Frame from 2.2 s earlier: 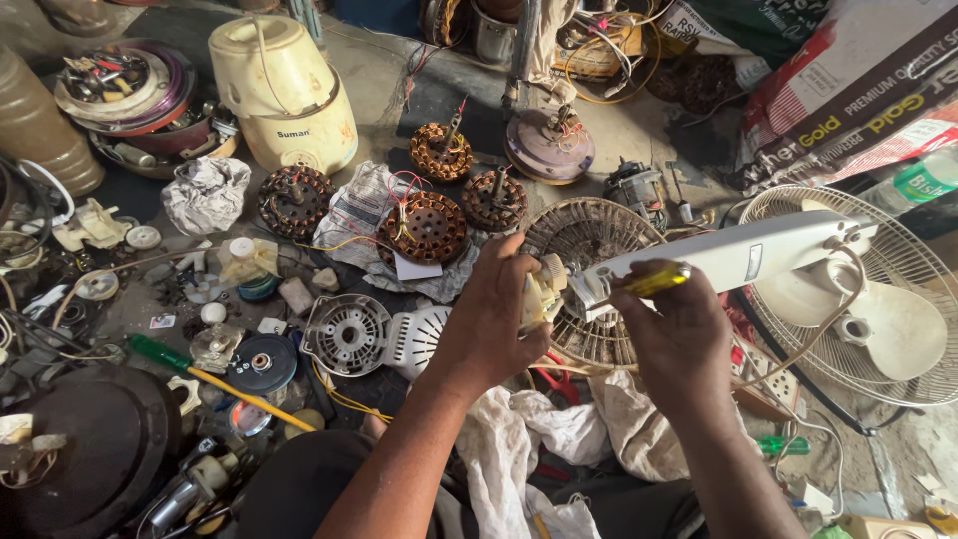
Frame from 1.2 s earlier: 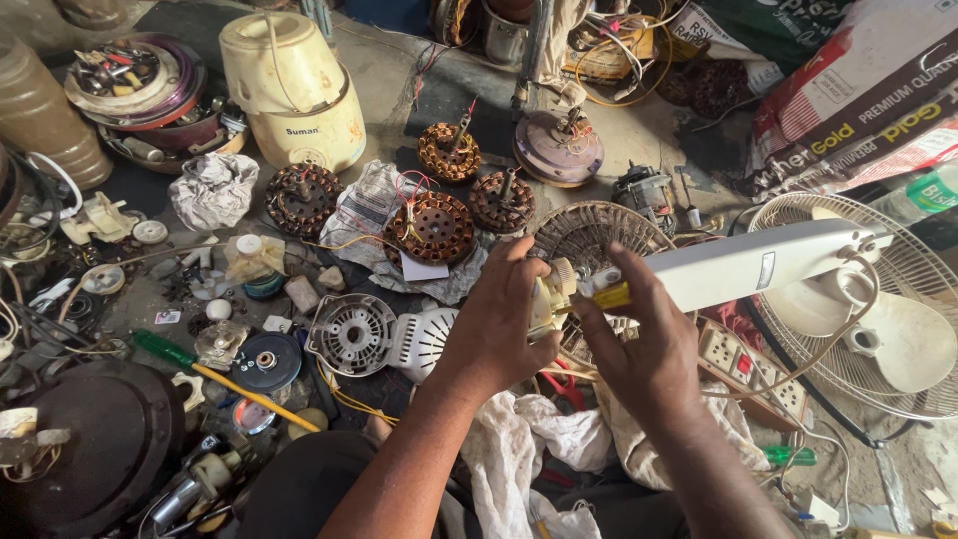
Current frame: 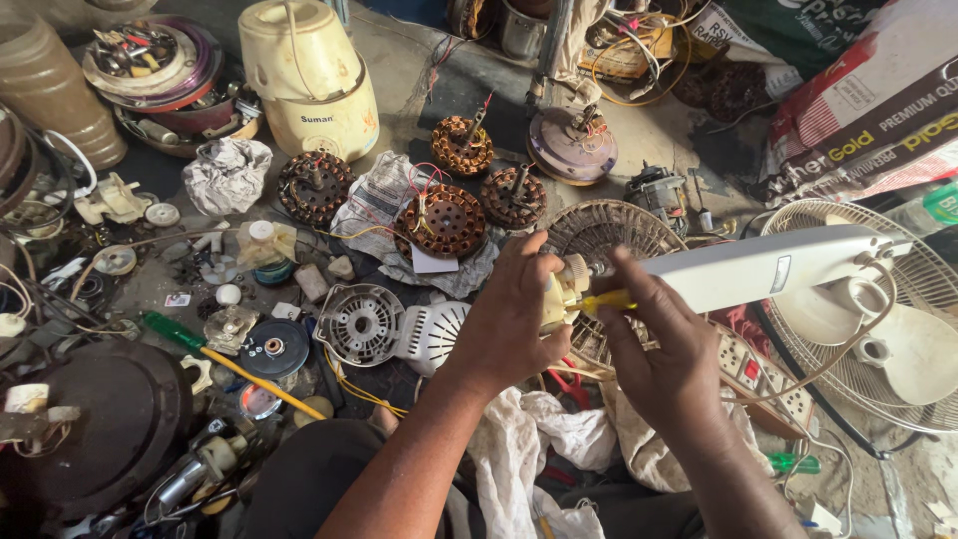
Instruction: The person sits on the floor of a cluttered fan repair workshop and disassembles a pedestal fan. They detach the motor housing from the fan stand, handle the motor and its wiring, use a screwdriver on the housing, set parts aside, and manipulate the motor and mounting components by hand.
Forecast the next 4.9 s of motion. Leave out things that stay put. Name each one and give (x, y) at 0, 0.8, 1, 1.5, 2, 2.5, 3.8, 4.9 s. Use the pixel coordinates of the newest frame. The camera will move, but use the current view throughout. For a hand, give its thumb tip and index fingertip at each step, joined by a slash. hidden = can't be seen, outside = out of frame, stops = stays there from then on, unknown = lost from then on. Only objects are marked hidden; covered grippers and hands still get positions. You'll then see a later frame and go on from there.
left hand: (567, 327)/(554, 261) (566, 328)/(554, 261) (566, 326)/(555, 262) (565, 327)/(553, 264) (567, 329)/(554, 264) (564, 331)/(554, 264) (541, 329)/(526, 244) (546, 329)/(521, 242)
right hand: (601, 311)/(617, 253) (594, 314)/(605, 255) (599, 313)/(614, 252) (593, 318)/(604, 257) (593, 308)/(609, 250) (610, 310)/(621, 251) (584, 320)/(595, 256) (598, 310)/(615, 248)

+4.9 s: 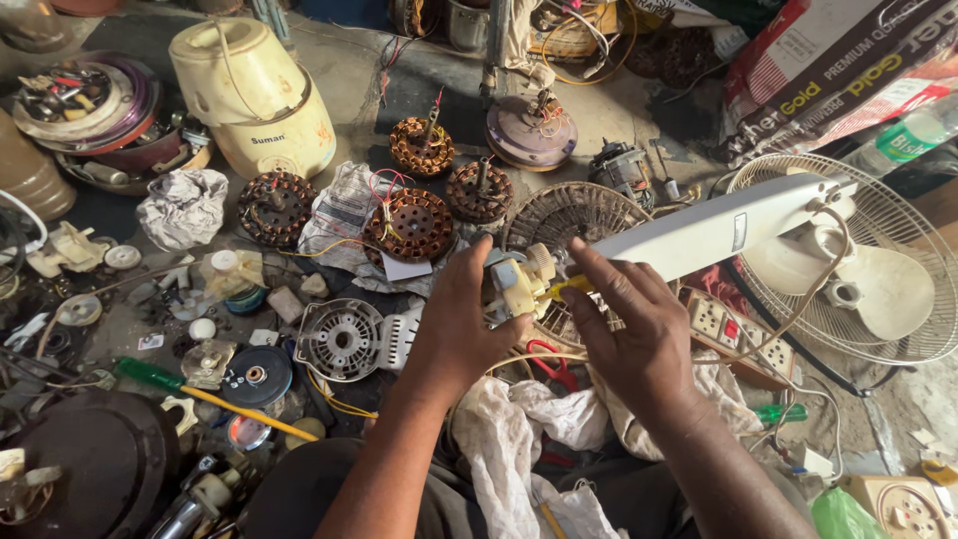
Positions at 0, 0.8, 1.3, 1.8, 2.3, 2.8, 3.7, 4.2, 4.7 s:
yellow-handled screwdriver: (569, 287) (563, 278) (553, 281) (553, 281) (557, 279) (561, 276) (489, 162) (490, 187) (486, 257)
white fan stand with attached motor: (686, 238) (669, 212) (663, 216) (666, 217) (670, 218) (678, 222) (633, 223) (636, 228) (678, 278)
left hand: (524, 319)/(487, 236) (525, 324)/(477, 253) (518, 326)/(475, 252) (519, 321)/(475, 249) (523, 322)/(479, 250) (535, 338)/(480, 244) (470, 260)/(442, 189) (463, 296)/(438, 226) (498, 324)/(456, 244)
right hand: (568, 295)/(575, 232) (550, 294)/(548, 239) (547, 292)/(540, 240) (546, 294)/(539, 238) (546, 294)/(541, 230) (549, 294)/(554, 230) (476, 183)/(470, 107) (478, 205)/(472, 134) (474, 275)/(452, 218)

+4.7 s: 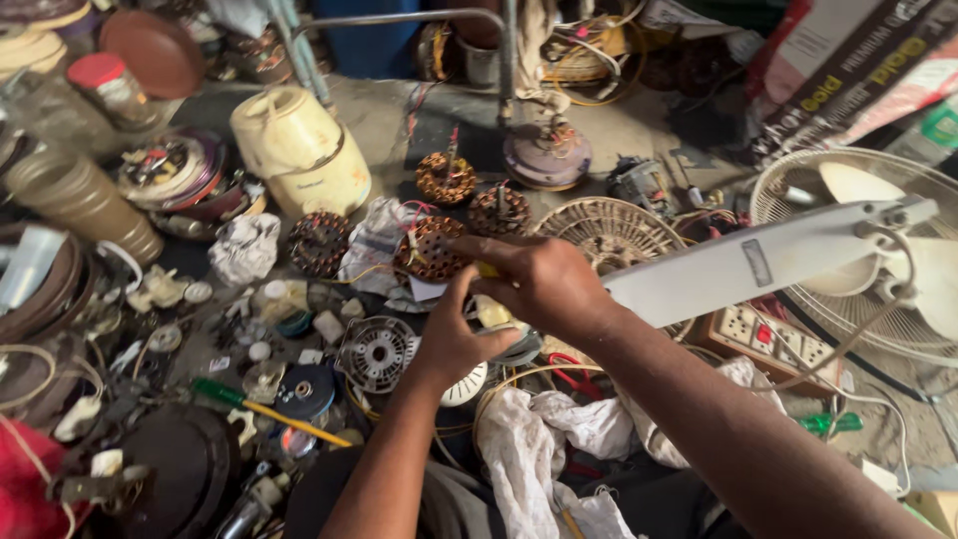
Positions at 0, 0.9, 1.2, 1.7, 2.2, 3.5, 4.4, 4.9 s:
yellow-handled screwdriver: (488, 271) (497, 274) (509, 264) (568, 306) (560, 302) (517, 267) (519, 270) (520, 282)
left hand: (514, 335)/(472, 263) (527, 334)/(484, 259) (524, 334)/(483, 259) (531, 336)/(479, 256) (523, 326)/(493, 256) stops
right hand: (479, 288)/(455, 238) (500, 285)/(475, 237) (504, 280)/(490, 249) (562, 329)/(561, 273) (563, 312)/(552, 289) (509, 282)/(499, 223) (509, 283)/(503, 224) (504, 287)/(500, 240)

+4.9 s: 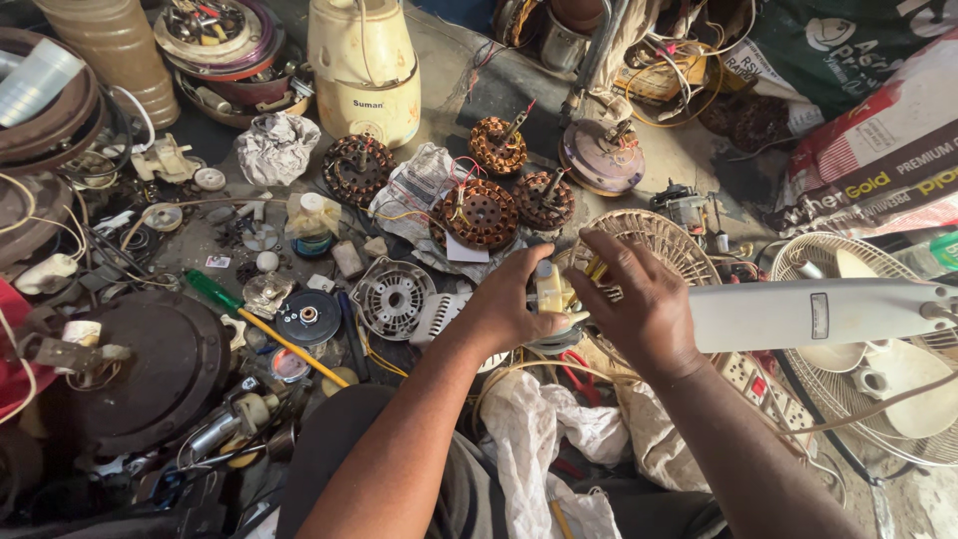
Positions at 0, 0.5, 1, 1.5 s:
right hand: (572, 274)/(589, 227) (566, 279)/(557, 229) (581, 280)/(574, 229) (591, 270)/(594, 222)

